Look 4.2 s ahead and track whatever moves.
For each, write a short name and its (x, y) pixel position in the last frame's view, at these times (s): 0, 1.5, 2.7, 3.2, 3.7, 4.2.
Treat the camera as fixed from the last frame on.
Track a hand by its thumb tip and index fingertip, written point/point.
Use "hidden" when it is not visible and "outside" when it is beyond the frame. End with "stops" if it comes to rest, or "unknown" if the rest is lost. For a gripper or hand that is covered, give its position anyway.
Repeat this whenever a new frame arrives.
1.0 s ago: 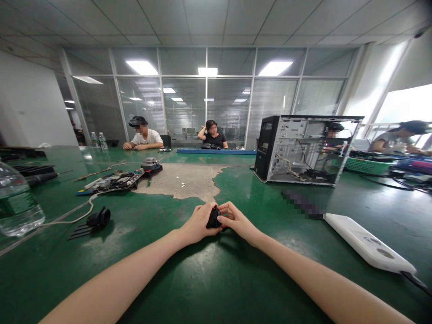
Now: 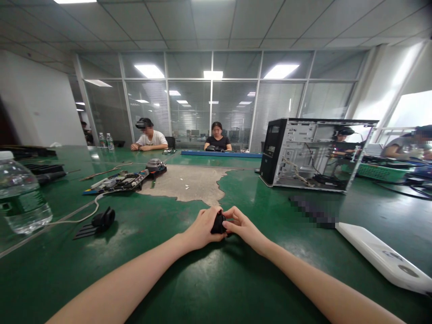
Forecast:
right hand: (224, 223)/(225, 218) (224, 225)/(224, 220) (224, 226)/(224, 219) (224, 229)/(224, 220) (224, 233)/(224, 220) (223, 233)/(224, 221)

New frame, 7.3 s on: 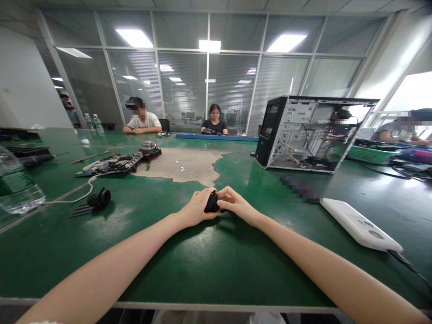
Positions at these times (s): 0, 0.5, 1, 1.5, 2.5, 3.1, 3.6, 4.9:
right hand: (219, 202)/(219, 197) (219, 204)/(220, 197) (218, 211)/(219, 198) (218, 206)/(218, 197) (218, 204)/(218, 195) (218, 205)/(218, 197) (222, 204)/(222, 194) (217, 194)/(221, 200)

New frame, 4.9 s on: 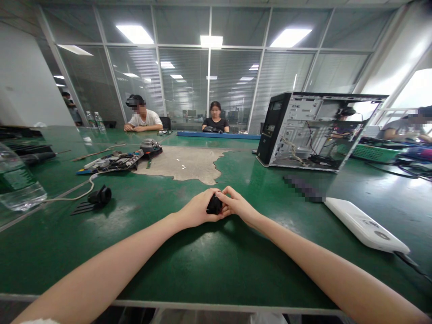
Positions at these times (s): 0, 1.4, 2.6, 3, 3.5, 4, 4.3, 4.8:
left hand: (222, 217)/(223, 193) (216, 218)/(218, 196) (220, 212)/(220, 192) (220, 210)/(219, 192) (220, 207)/(218, 194) (221, 211)/(218, 198) (220, 212)/(219, 196) (220, 215)/(218, 192)
right hand: (218, 192)/(223, 198) (216, 202)/(217, 198) (219, 202)/(220, 196) (220, 201)/(220, 195) (219, 198)/(218, 194) (221, 197)/(221, 194) (219, 199)/(219, 194) (217, 206)/(220, 199)

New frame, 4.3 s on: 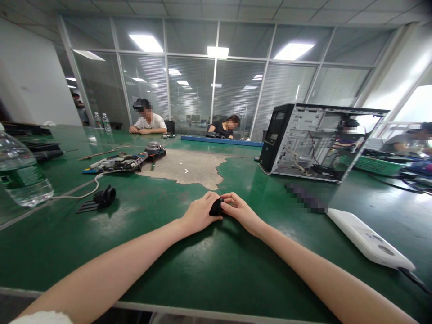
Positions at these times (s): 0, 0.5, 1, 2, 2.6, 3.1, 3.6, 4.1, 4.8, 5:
right hand: (222, 204)/(222, 200) (220, 211)/(223, 204) (223, 207)/(224, 203) (223, 210)/(222, 203) (221, 215)/(222, 206) (221, 217)/(222, 205) (220, 213)/(221, 204) stops

